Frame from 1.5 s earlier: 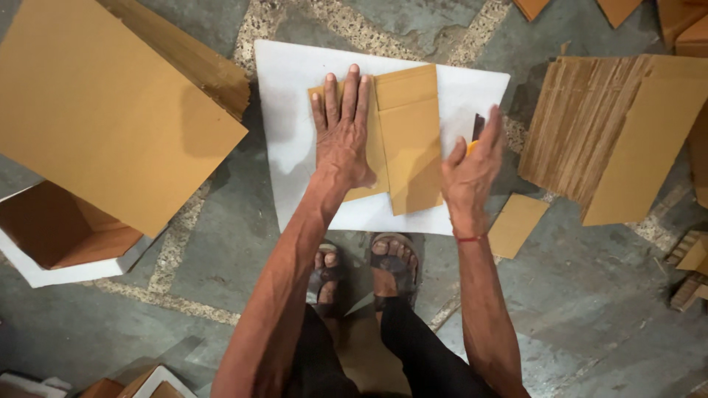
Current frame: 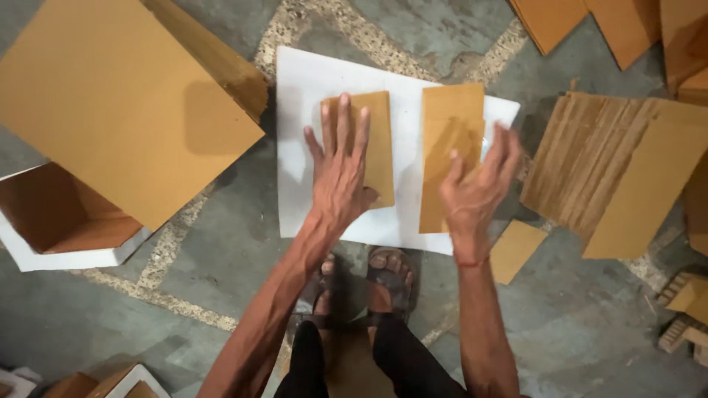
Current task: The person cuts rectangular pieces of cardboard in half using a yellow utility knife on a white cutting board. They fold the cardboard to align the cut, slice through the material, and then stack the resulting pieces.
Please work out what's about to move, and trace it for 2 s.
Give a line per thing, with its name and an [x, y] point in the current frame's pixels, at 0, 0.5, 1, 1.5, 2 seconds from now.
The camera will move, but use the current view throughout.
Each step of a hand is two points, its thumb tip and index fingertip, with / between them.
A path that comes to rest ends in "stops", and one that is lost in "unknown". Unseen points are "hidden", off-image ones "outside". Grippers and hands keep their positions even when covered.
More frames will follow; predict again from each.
rectangular cardboard piece: [361, 150] [355, 152] [349, 161] [340, 172] [337, 164]
stack of cut cardboard pieces: hidden hidden [383, 140] [380, 157] [459, 164]
left hand: [373, 201]/[360, 116] [342, 179]/[326, 152] [332, 173]/[322, 164] [311, 174]/[318, 175] [317, 171]/[310, 159]
right hand: [452, 156]/[488, 129] [372, 179]/[393, 147] [374, 183]/[383, 159] [386, 168]/[392, 152] [462, 173]/[492, 156]

